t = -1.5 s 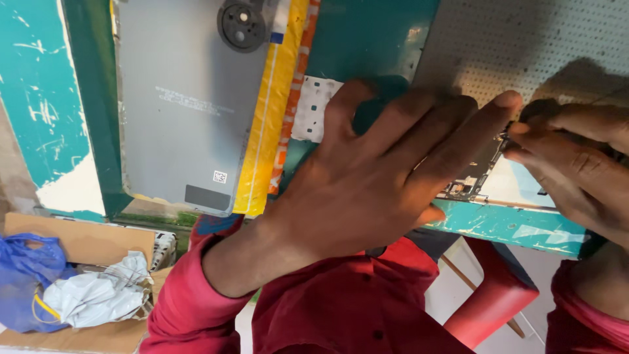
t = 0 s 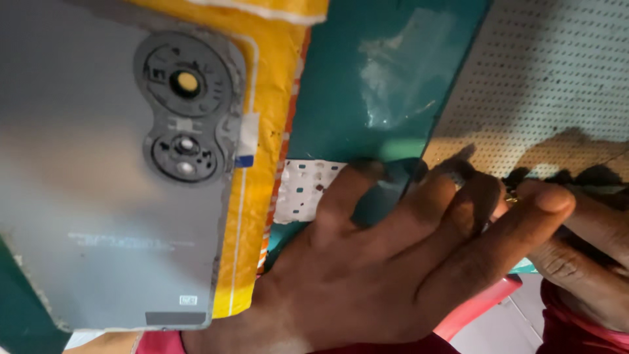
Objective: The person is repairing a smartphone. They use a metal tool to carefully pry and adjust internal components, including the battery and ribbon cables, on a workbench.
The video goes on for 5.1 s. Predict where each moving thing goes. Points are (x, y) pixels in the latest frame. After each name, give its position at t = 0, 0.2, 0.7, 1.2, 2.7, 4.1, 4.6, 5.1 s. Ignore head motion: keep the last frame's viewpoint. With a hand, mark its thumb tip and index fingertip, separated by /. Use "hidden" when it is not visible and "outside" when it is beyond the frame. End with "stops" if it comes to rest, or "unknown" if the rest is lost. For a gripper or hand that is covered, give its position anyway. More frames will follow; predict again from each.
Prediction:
opened smartphone with exposed circuit board: hidden hidden (536, 252) (522, 232) (555, 300) (554, 309) (532, 289) (510, 275)
left hand: (452, 247)/(527, 199) (442, 247)/(509, 197) (460, 269)/(516, 217) (432, 289)/(497, 265) (457, 351)/(512, 305) outside/(539, 345) (474, 293)/(487, 232) (471, 254)/(475, 224)
right hand: (507, 231)/(520, 193) (504, 239)/(533, 188) (485, 258)/(527, 188) (469, 226)/(509, 159) (485, 273)/(573, 260) (487, 276)/(559, 253) (477, 276)/(540, 252) (468, 272)/(514, 243)

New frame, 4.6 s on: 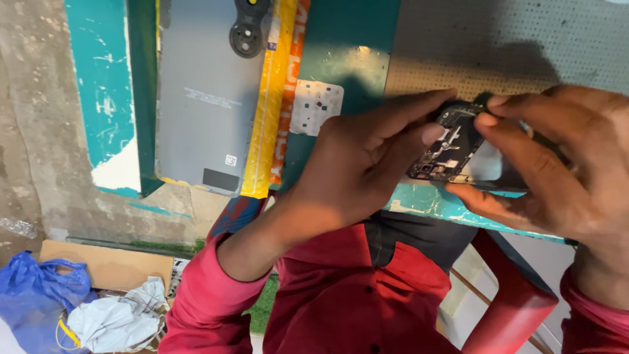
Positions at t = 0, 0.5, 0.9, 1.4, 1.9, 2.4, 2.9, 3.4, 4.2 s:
left hand: (435, 143)/(442, 101) (436, 125)/(442, 113) (434, 124)/(439, 110) (435, 122)/(444, 108) (439, 120)/(446, 109) (439, 123)/(444, 112) (437, 124)/(443, 113) (434, 126)/(444, 115) (440, 131)/(451, 117)
right hand: (460, 177)/(487, 117) (454, 180)/(473, 123) (457, 186)/(512, 111) (465, 203)/(550, 105) (466, 202)/(558, 100) (469, 198)/(540, 108) (467, 188)/(498, 131) (464, 198)/(488, 137) (502, 189)/(486, 153)

